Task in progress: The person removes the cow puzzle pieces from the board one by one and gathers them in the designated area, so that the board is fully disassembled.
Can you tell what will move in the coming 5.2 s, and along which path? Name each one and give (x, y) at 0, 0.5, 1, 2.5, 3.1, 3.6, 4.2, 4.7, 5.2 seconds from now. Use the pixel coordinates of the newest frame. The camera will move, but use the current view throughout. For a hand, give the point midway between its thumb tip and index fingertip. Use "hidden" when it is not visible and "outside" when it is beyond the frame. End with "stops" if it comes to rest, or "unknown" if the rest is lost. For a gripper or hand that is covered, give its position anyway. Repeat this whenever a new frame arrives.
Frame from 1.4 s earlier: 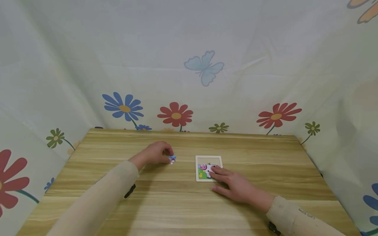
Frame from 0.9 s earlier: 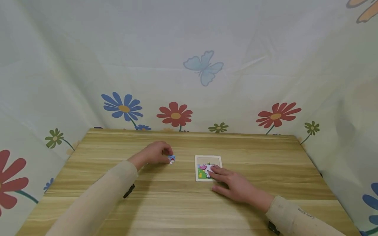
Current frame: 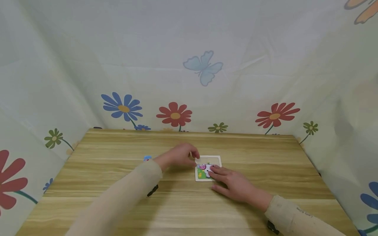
pink cow-face puzzle piece: (202, 167) (202, 167) (202, 166) (203, 167) (203, 167) (203, 167) (203, 167) (201, 163) (186, 160)
left hand: (194, 161) (197, 163) (198, 165) (199, 165) (199, 165) (200, 164) (199, 163) (197, 160) (184, 156)

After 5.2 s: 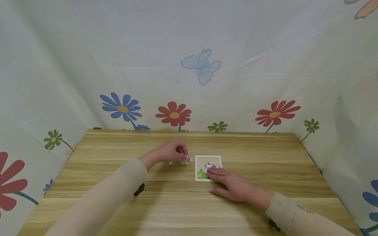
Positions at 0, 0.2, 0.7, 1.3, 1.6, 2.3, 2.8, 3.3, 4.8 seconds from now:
pink cow-face puzzle piece: (186, 160) (176, 160) (155, 167) (148, 170) (147, 170) (146, 170) (146, 169) (146, 169) hidden
left hand: (183, 156) (173, 157) (153, 162) (146, 166) (143, 166) (142, 169) (141, 169) (142, 169) (185, 158)

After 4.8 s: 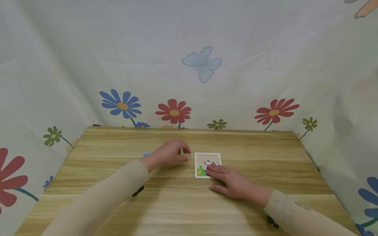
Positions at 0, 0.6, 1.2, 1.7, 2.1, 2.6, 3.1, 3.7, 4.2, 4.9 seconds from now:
white cow-body puzzle piece: (208, 164) (208, 164) (208, 166) (208, 166) (208, 166) (208, 166) (209, 166) (208, 162) (199, 159) (170, 161)
left hand: (185, 156) (198, 159) (201, 159) (204, 160) (204, 161) (205, 160) (205, 159) (204, 155) (196, 152) (169, 154)

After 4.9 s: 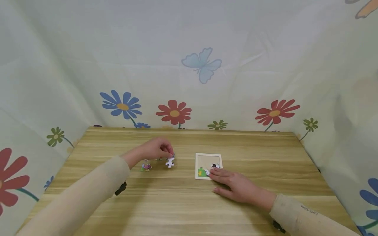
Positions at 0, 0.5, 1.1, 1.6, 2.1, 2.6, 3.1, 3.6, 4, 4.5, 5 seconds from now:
white cow-body puzzle piece: (170, 162) (159, 167) stops
left hand: (169, 155) (159, 159) (158, 160) (156, 160) (155, 166) (154, 164) (155, 163) (168, 158) (186, 158) (200, 158) (201, 159)

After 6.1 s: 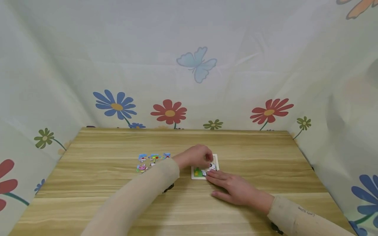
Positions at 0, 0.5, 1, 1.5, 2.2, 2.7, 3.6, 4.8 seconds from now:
black-spotted white puzzle piece: (211, 166) (212, 166) (212, 166) (211, 164) (186, 160) (170, 162) (165, 167) (165, 166)
left hand: (206, 162) (206, 163) (207, 162) (207, 159) (183, 155) (167, 158) (161, 162) (162, 165)

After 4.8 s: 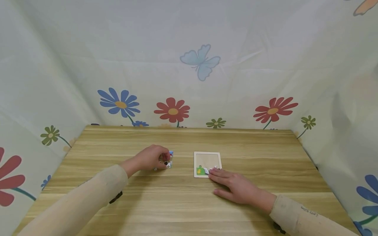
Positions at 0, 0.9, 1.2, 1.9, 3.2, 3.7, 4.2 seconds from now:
left hand: (165, 163) (185, 162) (195, 164) (197, 167) stops

